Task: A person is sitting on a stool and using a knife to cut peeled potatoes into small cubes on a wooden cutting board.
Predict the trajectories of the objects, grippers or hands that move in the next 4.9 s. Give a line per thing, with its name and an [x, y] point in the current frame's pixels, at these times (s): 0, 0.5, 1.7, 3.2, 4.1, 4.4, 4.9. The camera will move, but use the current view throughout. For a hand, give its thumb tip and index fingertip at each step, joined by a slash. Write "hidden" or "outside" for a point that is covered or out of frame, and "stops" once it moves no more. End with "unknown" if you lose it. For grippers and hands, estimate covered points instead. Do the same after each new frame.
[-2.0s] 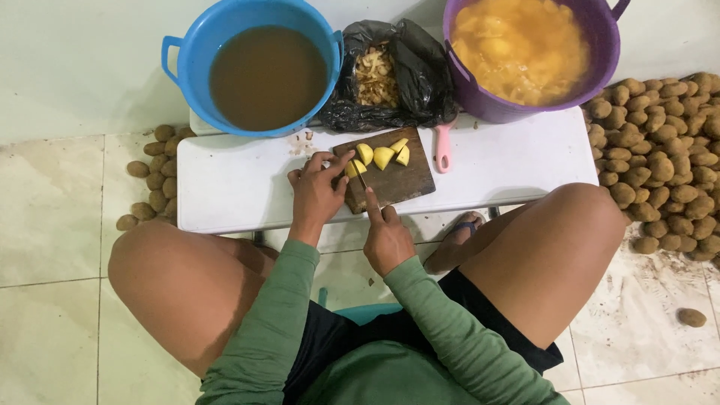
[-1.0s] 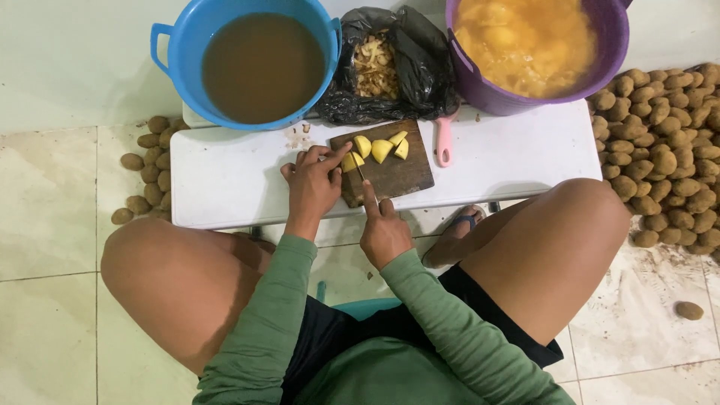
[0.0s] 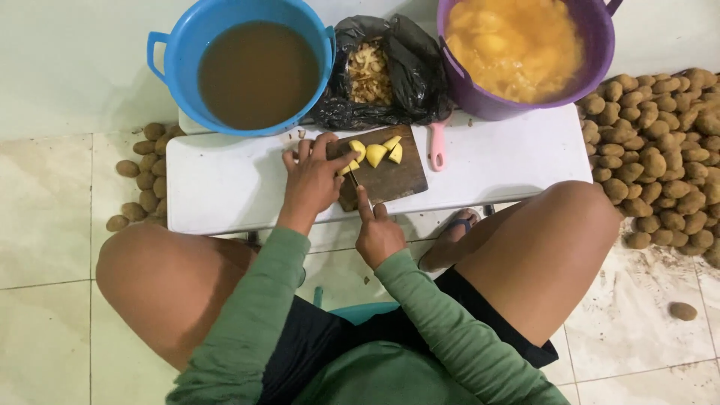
kitchen knife: [357, 186] [357, 186] [386, 216] [371, 180] [367, 191] [372, 197] [363, 183]
large peeled potato chunk: [348, 165] [348, 170] [349, 163] [322, 166] [340, 159] [346, 155] [347, 155]
left hand: [341, 178]/[355, 158] [345, 177]/[351, 169] [364, 164]/[356, 139] [324, 170]/[310, 156] [343, 167]/[336, 151] [341, 165]/[339, 151] [336, 164]/[338, 153]
right hand: [371, 228]/[362, 188] [372, 227]/[362, 185] [406, 247]/[401, 216] [377, 212]/[378, 180] [377, 222]/[375, 191] [383, 229]/[381, 197] [374, 218]/[371, 184]

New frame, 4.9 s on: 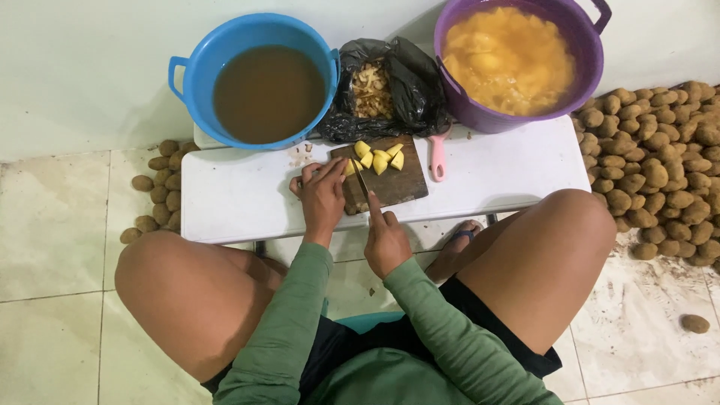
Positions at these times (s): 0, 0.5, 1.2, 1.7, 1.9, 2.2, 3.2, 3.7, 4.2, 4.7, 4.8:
large peeled potato chunk: [351, 166] [350, 166] [348, 166] [350, 166] [350, 167] [354, 168] [343, 174] [345, 181] stops
left hand: [341, 175]/[343, 164] [341, 175]/[340, 158] [333, 176]/[346, 156] [337, 174]/[348, 157] [338, 172]/[354, 163] [350, 175]/[354, 163] [344, 183]/[339, 168] [345, 190]/[341, 172] [348, 190]/[341, 184] [347, 188]/[343, 177] [347, 186]/[344, 164]
right hand: [377, 226]/[374, 193] [373, 224]/[368, 188] [371, 228]/[366, 187] [371, 228]/[364, 186] [371, 227]/[364, 186] [375, 228]/[367, 186] [389, 239]/[378, 205] [388, 228]/[380, 197] [388, 235]/[378, 202] [379, 234]/[371, 201] [378, 236]/[370, 203]

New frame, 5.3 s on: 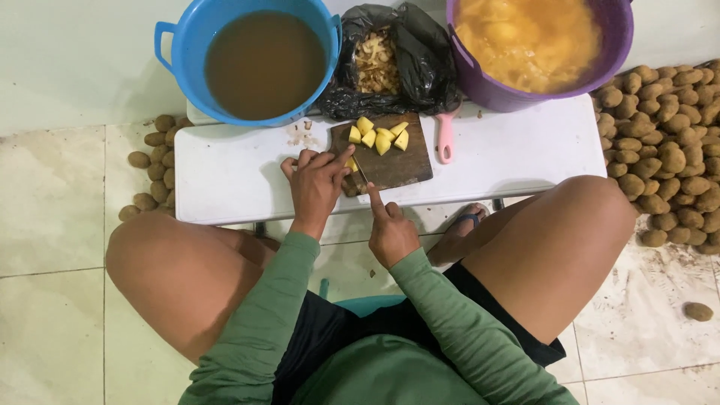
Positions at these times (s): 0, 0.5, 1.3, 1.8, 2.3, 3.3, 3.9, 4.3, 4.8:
kitchen knife: [366, 181] [366, 184] [377, 189] [371, 185] [369, 186] [369, 185] [379, 188] [370, 184] [369, 186]
right hand: [380, 219]/[372, 183] [378, 224]/[371, 186] [390, 231]/[383, 194] [382, 224]/[376, 188] [380, 225]/[375, 188] [381, 226]/[375, 188] [393, 227]/[387, 192] [385, 222]/[377, 189] [382, 222]/[374, 187]

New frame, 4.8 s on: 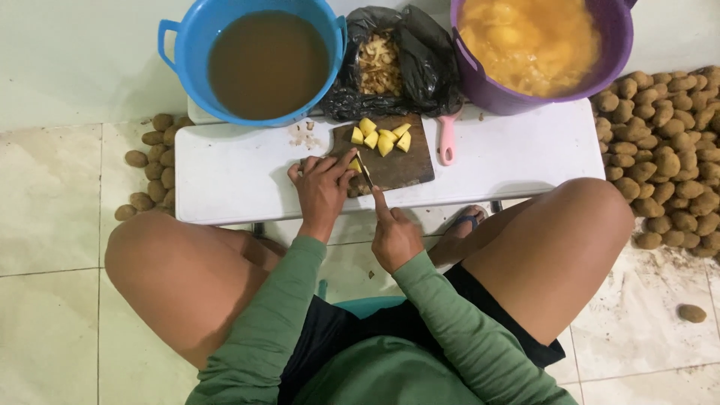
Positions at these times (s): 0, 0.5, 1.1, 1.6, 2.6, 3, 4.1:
right hand: [384, 223]/[376, 188] [381, 227]/[375, 188] [391, 235]/[384, 195] [381, 228]/[376, 190] [393, 237]/[386, 199] [382, 228]/[377, 190] [385, 232]/[377, 193]

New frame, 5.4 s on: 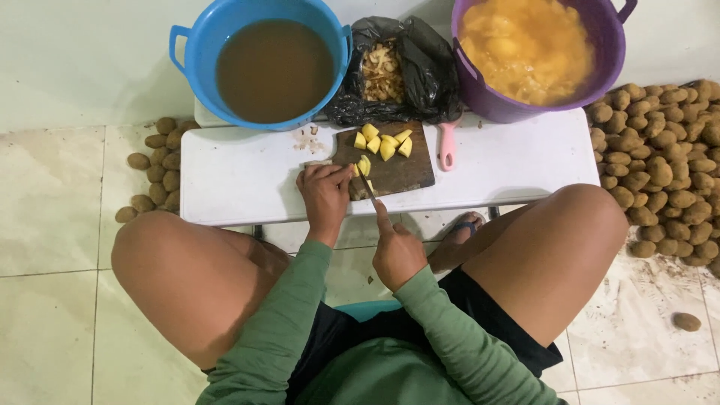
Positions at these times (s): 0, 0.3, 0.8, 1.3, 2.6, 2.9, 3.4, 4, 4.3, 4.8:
kitchen knife: [372, 198] [367, 193] [366, 192] [368, 196] [371, 195] [372, 192] [382, 203] [396, 197] [412, 197] [360, 182]
peeled potato wedge: [360, 141] [360, 141] [360, 141] [360, 141] [360, 141] [360, 141] [360, 141] [360, 141] [357, 144] [334, 154]
left hand: [350, 172]/[353, 168] [348, 170]/[350, 166] [348, 171]/[350, 166] [349, 171]/[351, 166] [351, 169]/[348, 169] [353, 169]/[350, 170] [366, 175]/[343, 150] [361, 149]/[360, 137] [361, 149]/[359, 141] [332, 159]/[334, 147]
right hand: [386, 241]/[380, 202] [380, 235]/[375, 196] [375, 240]/[373, 197] [378, 244]/[374, 202] [380, 236]/[377, 199] [384, 230]/[378, 195] [398, 229]/[377, 211] [413, 232]/[408, 201] [427, 226]/[425, 196] [371, 216]/[365, 179]

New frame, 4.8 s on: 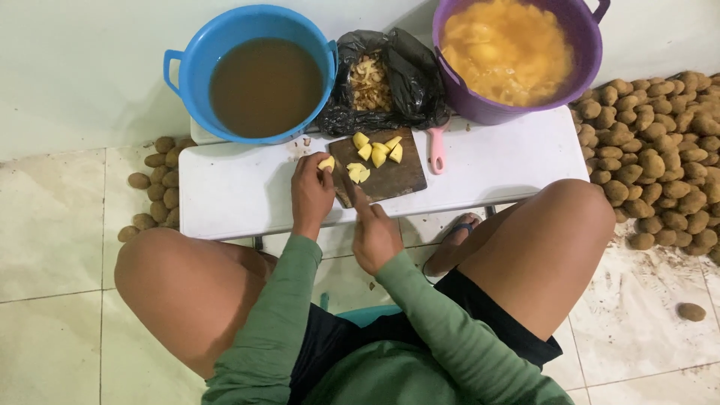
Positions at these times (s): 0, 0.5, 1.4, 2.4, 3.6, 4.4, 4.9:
kitchen knife: [352, 189] [375, 196] [358, 206] [410, 201] [421, 202] stops
peeled potato wedge: [326, 163] [326, 165] [327, 165] [341, 169] stops
bunch of thin potato slices: [358, 172] [376, 179] [378, 177] [378, 177] [382, 173] [388, 174] [391, 174]
left hand: [325, 168]/[326, 156] [324, 170]/[324, 159] [324, 169]/[326, 159] [368, 180]/[361, 174] [389, 182]/[369, 175] [384, 179]/[380, 178] [385, 180]/[378, 178]
right hand: [364, 222]/[357, 185] [383, 237]/[383, 196] [370, 246]/[363, 207] [431, 231]/[414, 203] [434, 226]/[430, 200] stops

